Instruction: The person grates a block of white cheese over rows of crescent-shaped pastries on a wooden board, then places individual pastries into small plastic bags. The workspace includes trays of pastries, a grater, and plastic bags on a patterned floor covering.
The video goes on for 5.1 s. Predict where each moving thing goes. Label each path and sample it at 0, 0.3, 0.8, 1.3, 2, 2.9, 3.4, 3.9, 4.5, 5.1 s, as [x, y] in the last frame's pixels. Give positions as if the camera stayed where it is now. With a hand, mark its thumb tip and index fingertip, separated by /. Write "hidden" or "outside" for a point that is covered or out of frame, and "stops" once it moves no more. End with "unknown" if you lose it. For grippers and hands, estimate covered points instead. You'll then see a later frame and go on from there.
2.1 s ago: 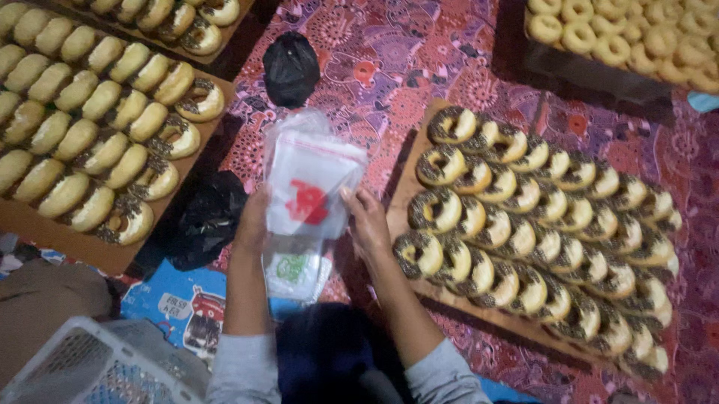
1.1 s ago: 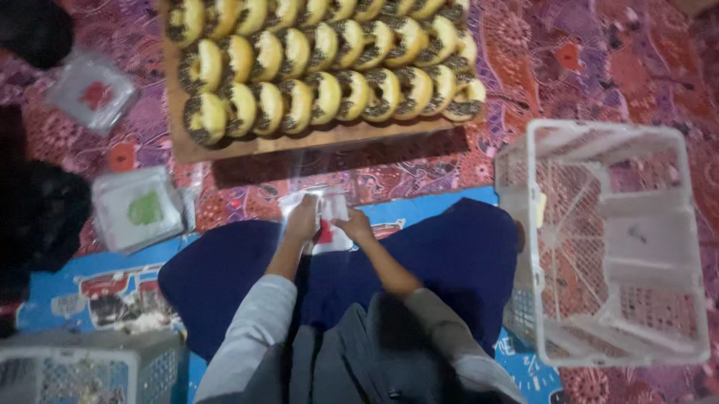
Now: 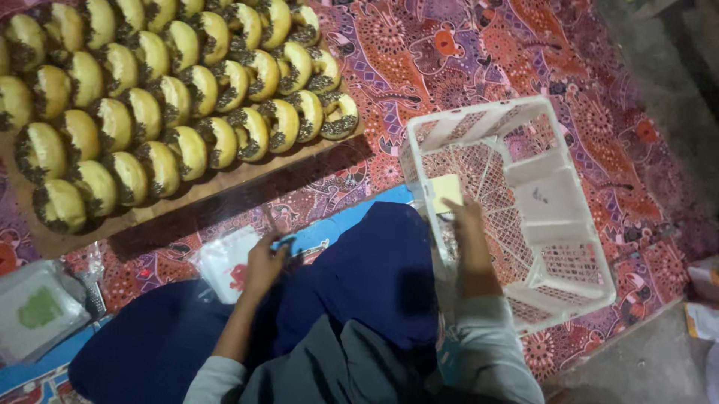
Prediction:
block of white cheese: [446, 193] [449, 166] [195, 260] [151, 262] [14, 264] [50, 212] [70, 248] [88, 214] [33, 307] outside
small metal hand grater: [277, 239] [339, 242] [247, 251] [139, 261] [108, 219] [171, 256] [143, 209] [173, 225] [16, 307] outside
left hand: [285, 245]/[280, 233] [360, 253]/[352, 226] [237, 281]/[207, 252] [174, 285]/[177, 280] [141, 240]/[146, 232] [194, 282]/[201, 285] [172, 228]/[177, 224] [195, 241]/[201, 247] [63, 316]/[86, 304] outside
right hand: [444, 199]/[449, 196] [451, 175]/[447, 163] [236, 248]/[223, 218] [197, 237]/[194, 214] [76, 234]/[95, 212] [95, 192]/[122, 178] [117, 217]/[133, 193] [123, 191]/[143, 176] [103, 281]/[92, 252] outside

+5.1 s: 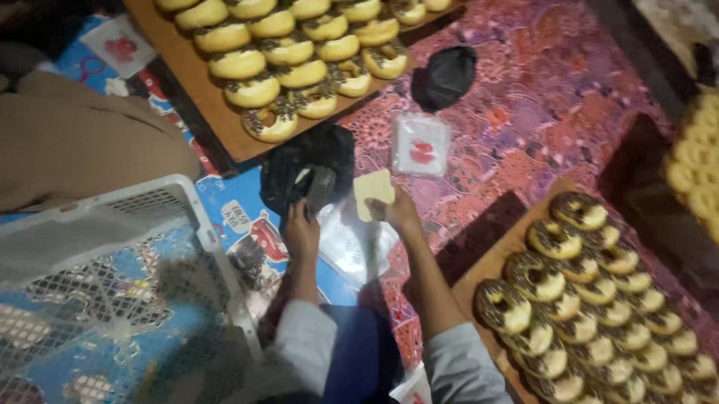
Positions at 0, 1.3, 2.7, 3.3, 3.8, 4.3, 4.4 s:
block of white cheese: [374, 194] [290, 206] hidden [298, 203] [349, 243] [421, 300] [464, 349]
small metal hand grater: [320, 189] [230, 207] [230, 235] [228, 230] [228, 197] hidden hidden
open crumpled black plastic bag: [303, 166] [297, 177] [294, 215] [298, 211] [309, 184] [295, 184] [295, 184]
left hand: [310, 212]/[305, 200] [264, 210]/[253, 198] [265, 249]/[261, 238] [262, 228]/[265, 218] [265, 188]/[275, 183] [287, 230]/[275, 228] [335, 253]/[318, 238]
right hand: [369, 199]/[372, 191] [283, 190]/[281, 177] [301, 199]/[304, 201] [298, 200]/[304, 198] [329, 178]/[334, 173] [443, 311]/[446, 290] [486, 365]/[478, 344]

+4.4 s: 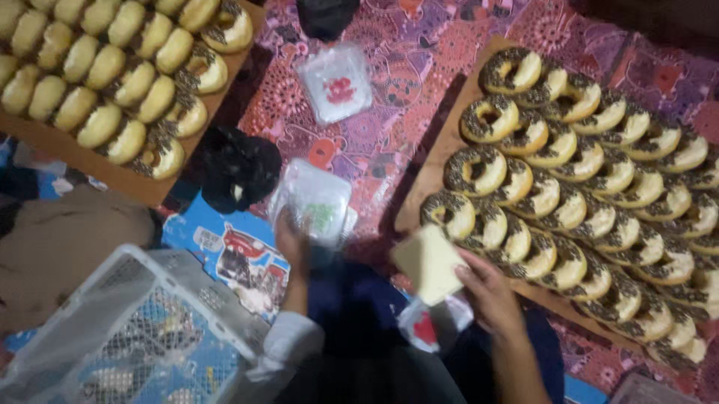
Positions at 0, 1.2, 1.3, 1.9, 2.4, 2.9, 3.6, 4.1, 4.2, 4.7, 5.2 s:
block of white cheese: [429, 264] [585, 339] [586, 334] [558, 335] [543, 326] [570, 292] [523, 257] [518, 244] [516, 241] [562, 281] [576, 305]
small metal hand grater: hidden [304, 178] [305, 185] [321, 154] [346, 192] [492, 261] [497, 246] [492, 264] [489, 279] [356, 189] [370, 178]
stack of clear plastic bags with green logo: [312, 204] [273, 200] stops
left hand: [298, 220]/[277, 213] [324, 193]/[328, 191] [325, 197]/[331, 193] [331, 168]/[329, 164] [352, 221]/[354, 219] [488, 294]/[489, 292] [498, 277]/[499, 270] [491, 294]/[492, 296] [480, 308]/[479, 313] [360, 216]/[354, 215] [353, 196]/[329, 186]
right hand: [452, 272]/[446, 252] [581, 325]/[564, 314] [579, 318]/[562, 309] [555, 323]/[540, 312] [554, 324]/[540, 305] [561, 286]/[580, 277] [516, 255]/[545, 252] [510, 241]/[537, 239] [510, 241]/[537, 238] [559, 278]/[557, 269] [574, 299]/[574, 288]

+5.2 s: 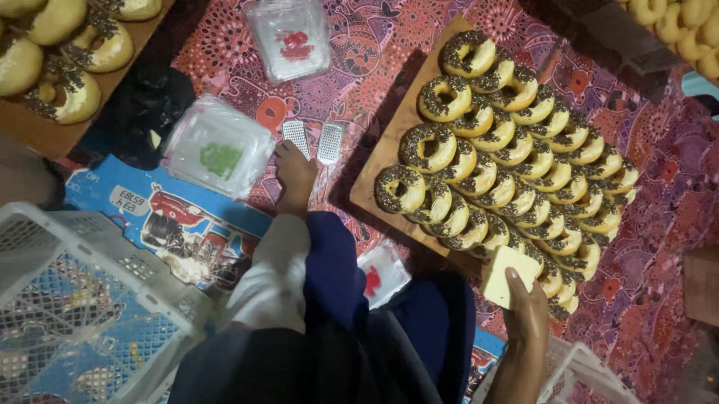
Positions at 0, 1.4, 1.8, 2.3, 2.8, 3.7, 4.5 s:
block of white cheese: [511, 277] [546, 290] [493, 255] [489, 238] [514, 254] [512, 247] [518, 295]
small metal hand grater: [294, 137] [486, 263] [465, 241] [461, 245] [463, 270] [471, 272] [283, 112]
left hand: [311, 161]/[286, 148] [477, 281]/[479, 279] [464, 264]/[466, 268] [462, 268]/[460, 270] [456, 289]/[458, 291] [462, 291]/[463, 289] [332, 159]/[315, 146]
right hand: [512, 272]/[510, 262] [543, 284]/[552, 281] [491, 252]/[513, 254] [484, 237]/[504, 239] [512, 249]/[533, 255] [511, 243]/[533, 247] [527, 292]/[522, 287]

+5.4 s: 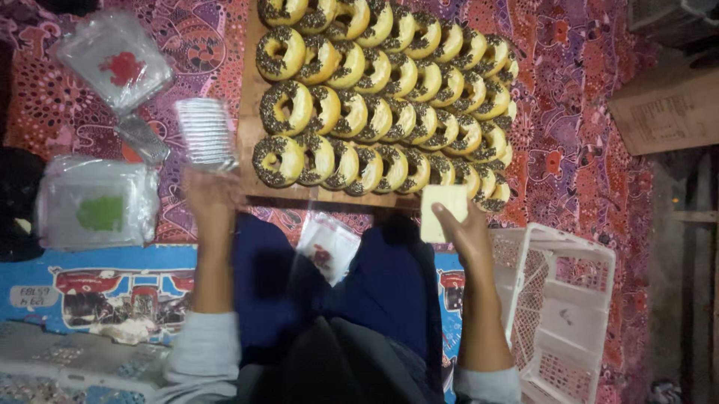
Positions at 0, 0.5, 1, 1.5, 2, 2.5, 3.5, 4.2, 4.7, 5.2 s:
block of white cheese: [444, 212] [403, 189] [395, 177] [432, 172] [425, 188] [424, 178] [443, 188] [480, 187] [458, 189] [493, 190]
small metal hand grater: [204, 132] [384, 185] [379, 190] [393, 218] [407, 188] [406, 203] [426, 197] [448, 197] [442, 203] [457, 212]
left hand: [225, 183]/[226, 177] [386, 211]/[387, 215] [383, 216]/[379, 221] [389, 243]/[391, 248] [409, 215]/[413, 211] [407, 231]/[407, 234] [428, 223]/[428, 223] [444, 225]/[445, 226] [441, 231]/[444, 229] [452, 237]/[452, 244]
right hand: [435, 206]/[442, 200] [396, 183]/[415, 181] [388, 173]/[410, 169] [425, 170]/[446, 169] [419, 185]/[434, 183] [418, 173]/[435, 167] [441, 183]/[456, 182] [475, 185]/[494, 183] [455, 183]/[468, 185] [491, 184]/[508, 185]

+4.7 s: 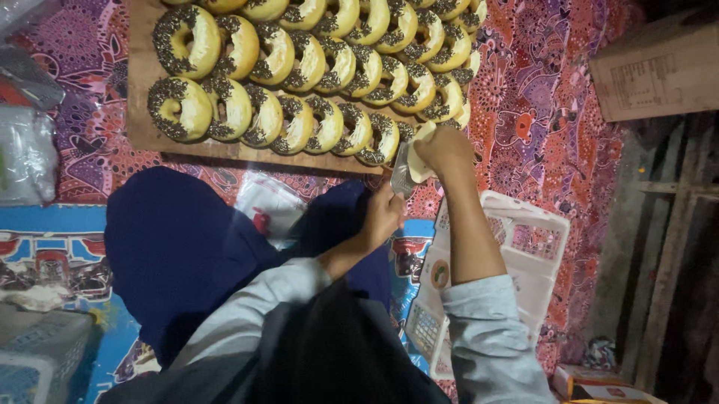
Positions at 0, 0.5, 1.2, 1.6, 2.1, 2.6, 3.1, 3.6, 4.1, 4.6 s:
block of white cheese: [421, 151] [457, 153] [442, 148] [466, 147] [464, 163] [458, 155] [469, 125] [229, 50] [226, 43] [238, 37]
small metal hand grater: [402, 167] [419, 177] [422, 166] [436, 201] [448, 159] [439, 188] [367, 191] [190, 60] [191, 62] [203, 125]
left hand: [400, 198]/[404, 195] [412, 205]/[412, 212] [420, 193]/[420, 196] [425, 228]/[427, 230] [447, 185]/[444, 189] [439, 212]/[441, 218] [354, 222]/[355, 227] [204, 101]/[212, 100] [208, 95]/[212, 88] [209, 158]/[218, 151]
right hand: [418, 145]/[433, 147] [454, 147]/[475, 148] [437, 141]/[450, 147] [464, 143]/[483, 146] [463, 157]/[478, 156] [456, 148]/[469, 148] [458, 114]/[462, 120] [210, 40]/[256, 36] [210, 34]/[244, 29] [223, 23]/[255, 27]

